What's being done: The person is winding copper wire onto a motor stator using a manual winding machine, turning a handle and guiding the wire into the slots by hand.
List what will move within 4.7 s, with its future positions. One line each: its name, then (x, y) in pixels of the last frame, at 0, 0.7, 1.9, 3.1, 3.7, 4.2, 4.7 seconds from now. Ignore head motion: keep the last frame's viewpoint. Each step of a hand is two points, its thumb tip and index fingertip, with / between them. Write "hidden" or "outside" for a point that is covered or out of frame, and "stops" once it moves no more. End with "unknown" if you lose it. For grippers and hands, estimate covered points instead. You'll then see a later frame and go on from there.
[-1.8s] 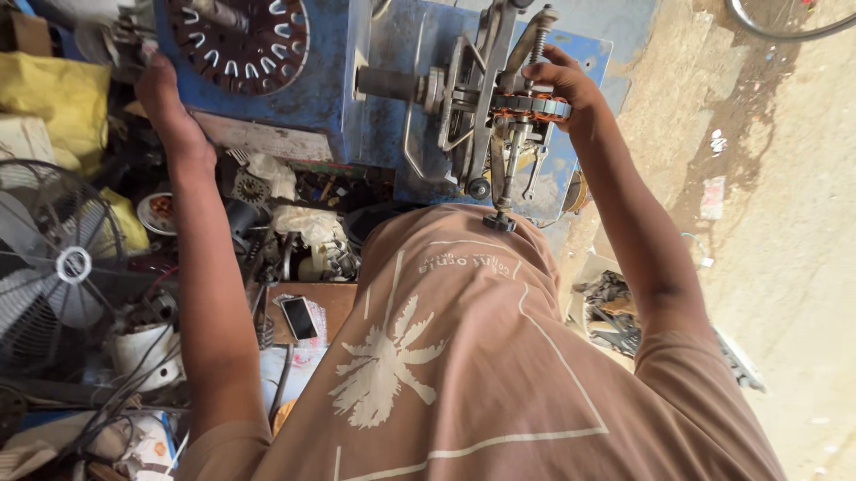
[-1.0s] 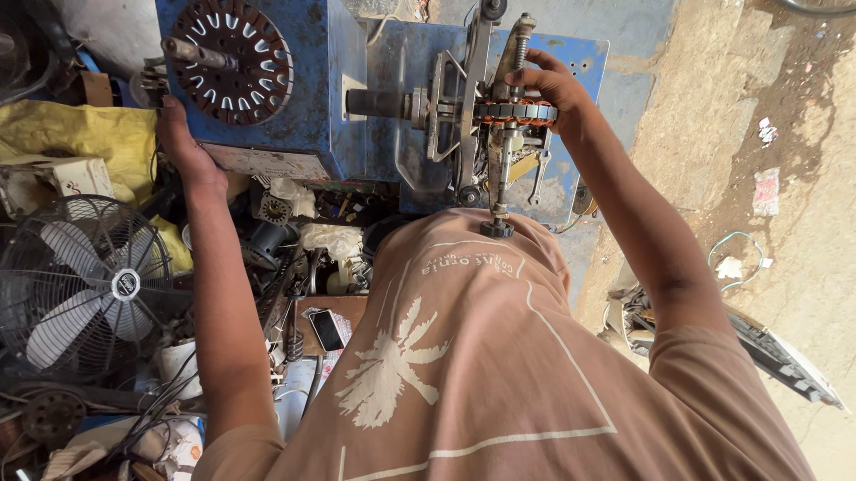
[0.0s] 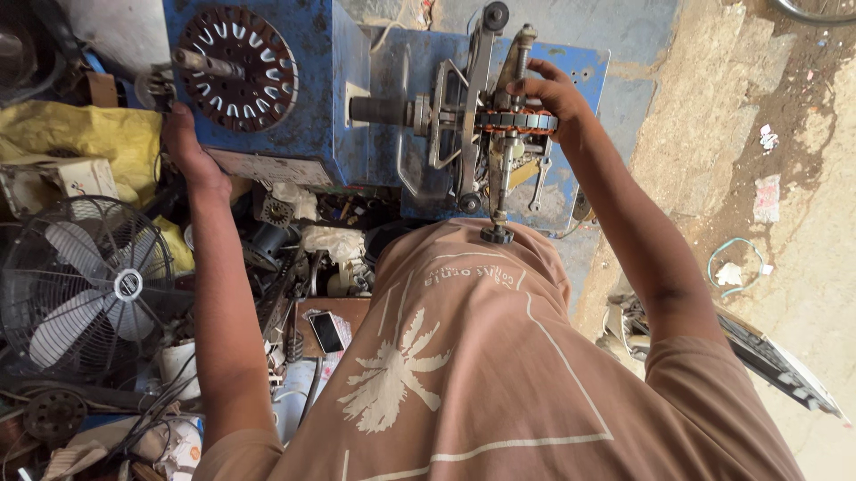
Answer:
copper-wound motor stator on shaft: (516, 122) (517, 120) (491, 103) (532, 117) stops
left hand: (179, 110)/(190, 87) (179, 107)/(195, 86) (376, 54)/(381, 47) (202, 109)/(212, 98) (205, 112)/(213, 98) stops
right hand: (514, 92)/(519, 64) (514, 88)/(515, 62) (496, 71)/(498, 52) (532, 86)/(532, 62) stops

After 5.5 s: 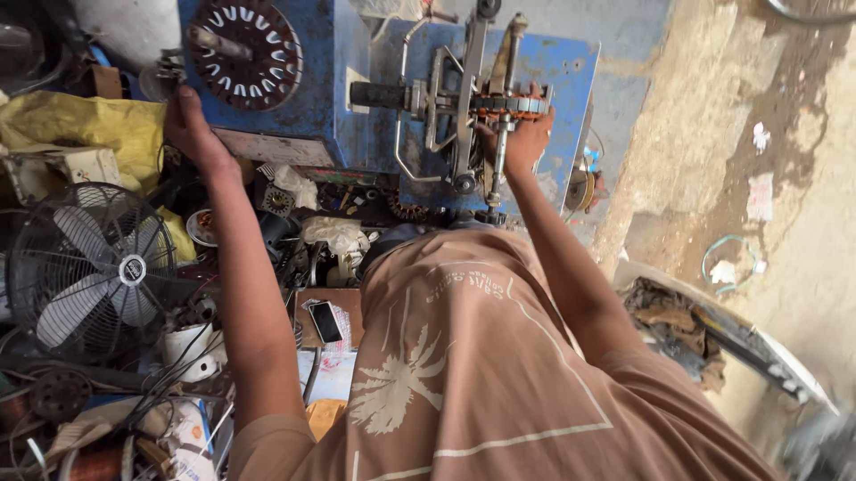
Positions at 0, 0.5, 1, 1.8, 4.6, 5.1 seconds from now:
copper-wound motor stator on shaft: (511, 106) (537, 112) (549, 116) (549, 126) (549, 126) (549, 115)
left hand: (186, 91)/(192, 81) (550, 115)/(552, 81) (519, 60)/(524, 67) (526, 128)/(517, 133) unknown
right hand: (495, 126)/(542, 88) (498, 123)/(535, 100) (537, 128)/(561, 106) (547, 142)/(557, 123) (542, 164)/(560, 150) (513, 208)/(505, 207)

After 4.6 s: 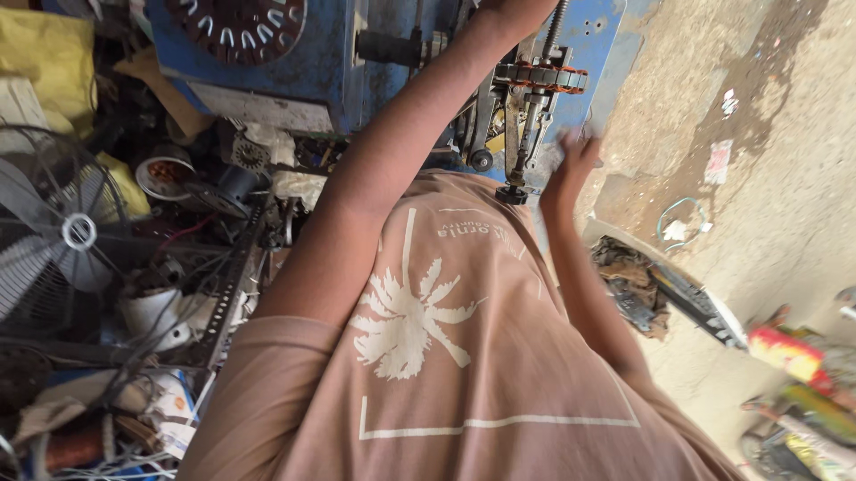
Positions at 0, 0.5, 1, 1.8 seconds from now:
copper-wound motor stator on shaft: (542, 77) (546, 67) (550, 56) hidden
right hand: (565, 134)/(580, 117) (523, 176)/(514, 174) (545, 71)/(545, 53) (506, 52)/(503, 37)

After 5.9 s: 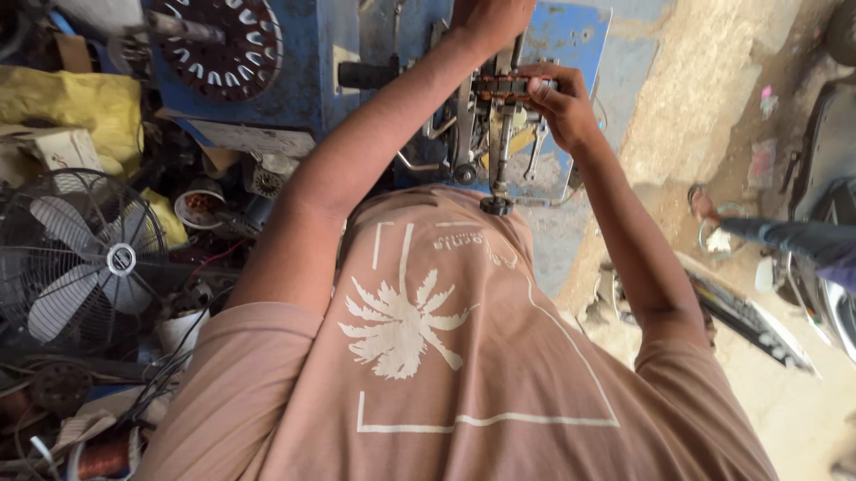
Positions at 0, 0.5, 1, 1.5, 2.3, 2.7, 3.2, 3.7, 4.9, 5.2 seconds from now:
bent metal winding arm: (397, 60) (397, 60) (397, 60) (397, 60) (383, 90) (388, 104) stops
right hand: (531, 82)/(522, 74) (588, 55)/(553, 49) (564, 21)/(546, 28) (560, 32)/(539, 36) (501, 43)/(515, 18) (502, 45)/(513, 22) (498, 46)/(513, 25) (500, 45)/(520, 32) (506, 45)/(511, 26) (507, 42)/(511, 24)

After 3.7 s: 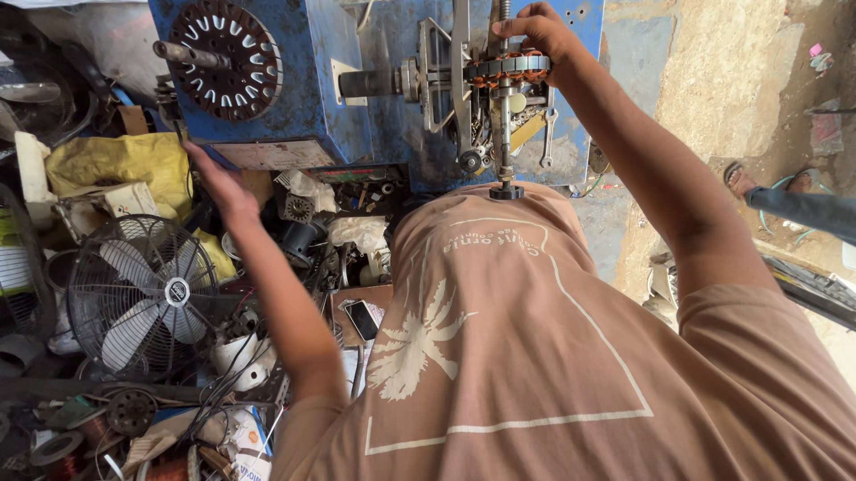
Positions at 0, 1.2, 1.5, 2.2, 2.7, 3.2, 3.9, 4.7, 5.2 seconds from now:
left hand: (187, 152)/(194, 140) (188, 104)/(200, 88) (188, 103)/(200, 88) (179, 102)/(191, 88) (183, 105)/(195, 98) (186, 110)/(188, 94) (180, 105)/(192, 87) stops

